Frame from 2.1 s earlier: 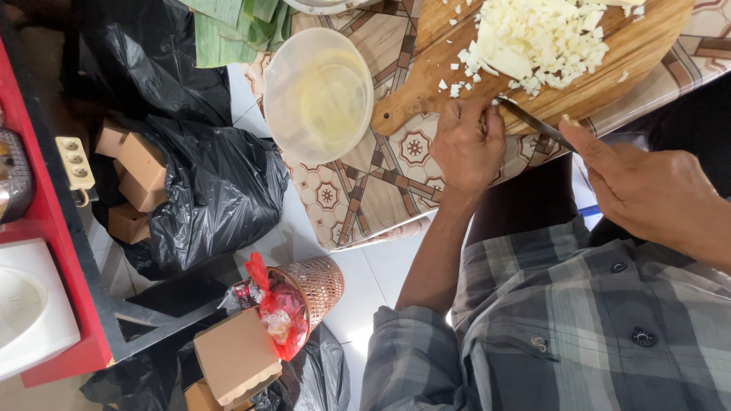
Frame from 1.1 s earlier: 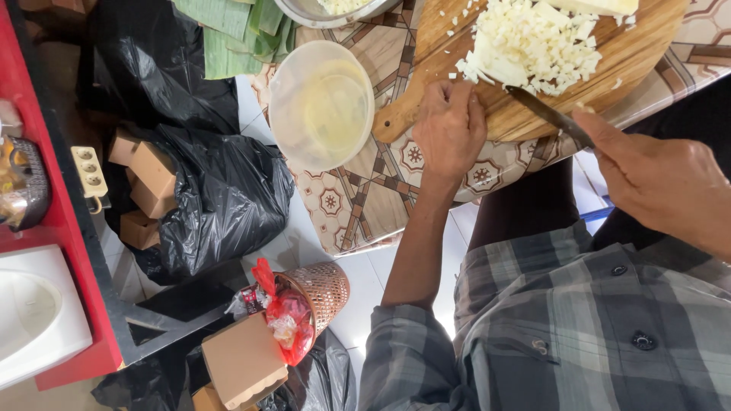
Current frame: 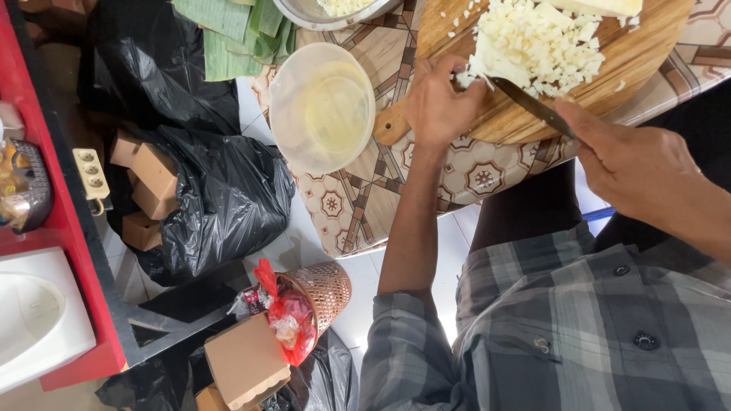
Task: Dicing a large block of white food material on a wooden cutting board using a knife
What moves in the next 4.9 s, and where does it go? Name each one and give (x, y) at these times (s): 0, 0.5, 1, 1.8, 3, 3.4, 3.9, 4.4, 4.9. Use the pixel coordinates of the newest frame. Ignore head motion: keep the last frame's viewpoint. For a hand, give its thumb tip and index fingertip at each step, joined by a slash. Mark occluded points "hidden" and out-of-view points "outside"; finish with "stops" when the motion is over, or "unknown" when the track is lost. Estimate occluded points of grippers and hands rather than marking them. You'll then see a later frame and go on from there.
kitchen knife: (541, 111) (532, 106) (541, 110) (540, 103) (531, 124) (530, 123) (539, 125) (553, 134) (555, 126)
small piece of white food: (466, 78) (471, 86) (463, 81) hidden (480, 110) (478, 113) (488, 112) (498, 115) (495, 113)
left hand: (476, 82)/(467, 68) (464, 70)/(467, 68) (471, 85)/(464, 76) (503, 102)/(501, 99) (478, 116)/(493, 98) (483, 117)/(491, 105) (486, 116)/(493, 104) (489, 124)/(481, 118) (490, 126)/(486, 115)
right hand: (586, 150)/(561, 99) (574, 143)/(550, 95) (589, 146)/(559, 97) (589, 139)/(563, 93) (593, 158)/(557, 122) (592, 152)/(554, 116) (632, 159)/(563, 134) (610, 187)/(582, 136) (607, 175)/(585, 130)

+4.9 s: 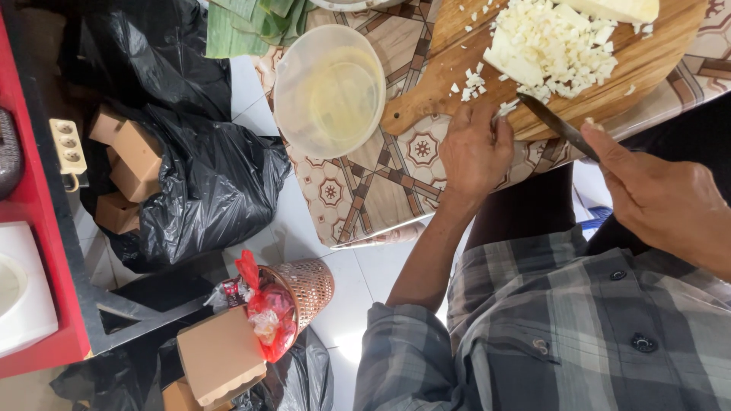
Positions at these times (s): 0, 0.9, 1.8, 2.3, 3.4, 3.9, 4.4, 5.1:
kitchen knife: (562, 127) (540, 135) (535, 138) (521, 131) (518, 127) (538, 95) (552, 97) (554, 98)
long strip of white food: hidden hidden hidden hidden (493, 61) (498, 43) (516, 54) hidden
left hand: (500, 121)/(496, 110) (497, 128)/(491, 109) (490, 126)/(490, 116) (461, 94)/(465, 77) (479, 70)/(487, 46) (486, 43)/(491, 50) (516, 60)/(519, 59) (549, 160)/(532, 142)
right hand: (608, 177)/(591, 131) (594, 180)/(563, 135) (587, 177)/(558, 137) (570, 164)/(542, 130) (567, 163)/(539, 128) (566, 139)/(555, 83) (586, 140)/(567, 85) (594, 127)/(575, 86)

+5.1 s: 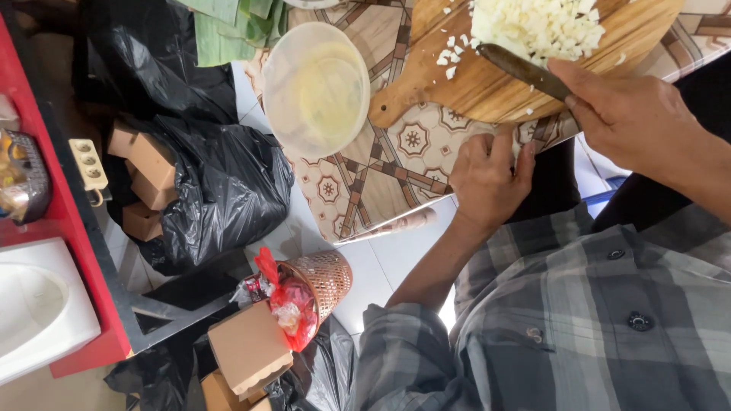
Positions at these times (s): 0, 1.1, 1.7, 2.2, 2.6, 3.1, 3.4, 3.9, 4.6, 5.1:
kitchen knife: (535, 76) (544, 76) (564, 65) (551, 88) (526, 98) (523, 96) (524, 95) (532, 90) (551, 84) (555, 89)
left hand: (529, 142)/(511, 126) (476, 94)/(484, 62) (450, 66)/(448, 45) (475, 107)/(479, 97) (484, 95)/(474, 92) (481, 98)/(474, 95) (482, 100)/(475, 97) (493, 96)/(495, 69) (470, 94)/(472, 77) (486, 87)/(483, 77)
right hand: (577, 103)/(555, 62) (595, 107)/(567, 74) (616, 104)/(601, 61) (606, 135)/(590, 88) (592, 128)/(553, 95) (604, 123)/(550, 97) (619, 111)/(555, 96) (615, 112)/(549, 78) (625, 115)/(582, 77) (613, 134)/(586, 90)

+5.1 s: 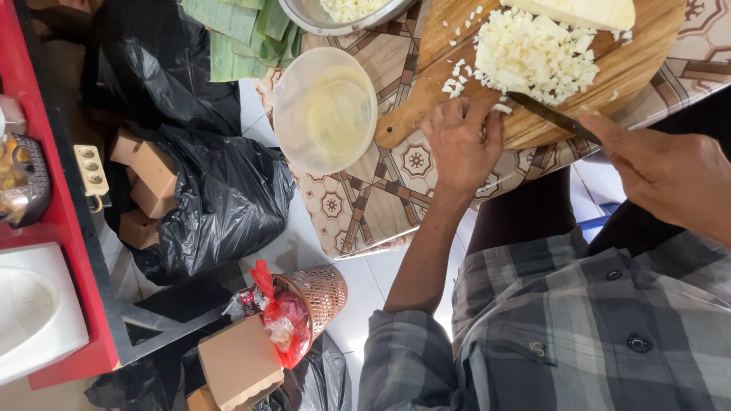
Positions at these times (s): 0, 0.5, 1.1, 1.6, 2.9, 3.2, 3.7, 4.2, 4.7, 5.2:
kitchen knife: (559, 119) (542, 127) (538, 122) (540, 122) (551, 109) (547, 114) (545, 109) (537, 114) stops
long strip of white food: (500, 108) (494, 104) (485, 113) (489, 109) (482, 107) (462, 82) (495, 94) (479, 96) (473, 95) (485, 107)
left hand: (493, 114)/(490, 105) (491, 111)/(485, 106) (485, 123)/(481, 105) (483, 121)/(483, 108) (476, 115)/(471, 108) (461, 83)/(460, 80) (490, 104)/(488, 100) (467, 114)/(473, 110) (465, 113)/(471, 107) (480, 121)/(477, 108)
right hand: (614, 163)/(588, 122) (594, 171)/(566, 131) (587, 168)/(562, 125) (588, 165)/(562, 121) (595, 153)/(578, 107) (592, 157)/(576, 114) (588, 146)/(567, 103) (582, 153)/(557, 108) stops

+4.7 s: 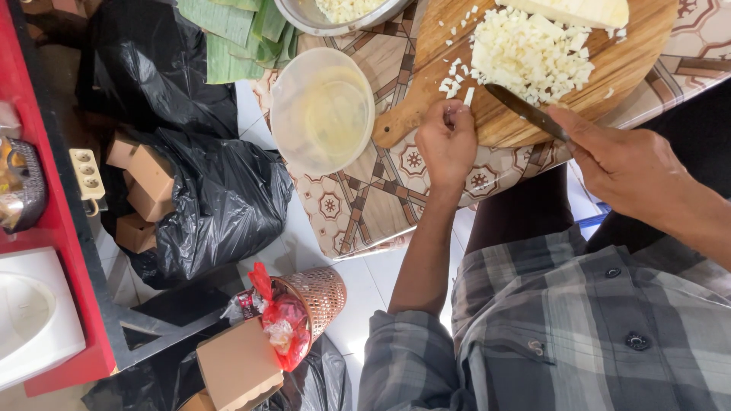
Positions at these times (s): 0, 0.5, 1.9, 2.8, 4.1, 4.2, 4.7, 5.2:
kitchen knife: (533, 115) (530, 114) (535, 114) (521, 118) (515, 108) (519, 123) (523, 140) (559, 114)
long strip of white food: (468, 97) (480, 109) (492, 103) stops
left hand: (460, 114)/(466, 109) (475, 122)/(472, 109) (494, 113)/(490, 103) (496, 111)/(492, 102) (477, 112)/(470, 92) (472, 113)/(477, 93) (472, 106)/(479, 91) (506, 97)/(473, 83)
right hand: (580, 150)/(554, 108) (577, 151)/(554, 109) (579, 151)/(558, 108) (561, 164)/(537, 113) (576, 152)/(543, 121) (572, 158)/(533, 131) (556, 174)/(525, 142) (592, 151)/(572, 115)

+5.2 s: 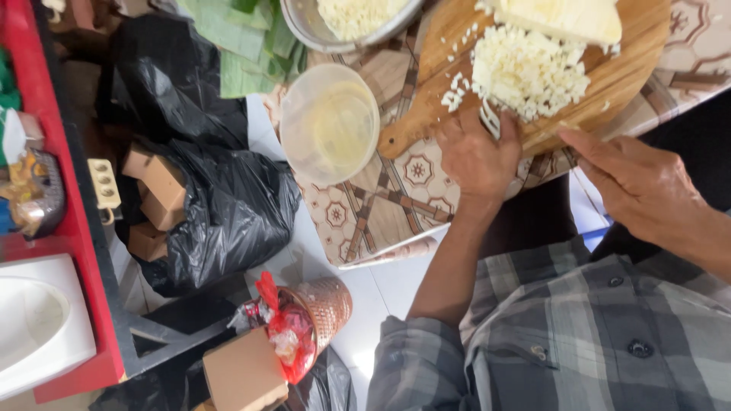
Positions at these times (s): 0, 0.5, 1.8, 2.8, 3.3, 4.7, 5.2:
kitchen knife: (554, 130) (566, 141) (547, 129) (546, 126) (539, 117) (532, 121) (529, 125)
left hand: (503, 114)/(472, 101) (491, 121)/(480, 115) (483, 125)/(487, 113) (486, 129)/(480, 112) (536, 319)/(580, 141) (483, 126)/(485, 115) (482, 129)/(485, 116)
right hand: (586, 165)/(566, 131) (607, 177)/(586, 135) (592, 161)/(562, 115) (581, 155)/(556, 113) (576, 147)/(551, 104) (581, 163)/(546, 116) (574, 163)/(544, 116)

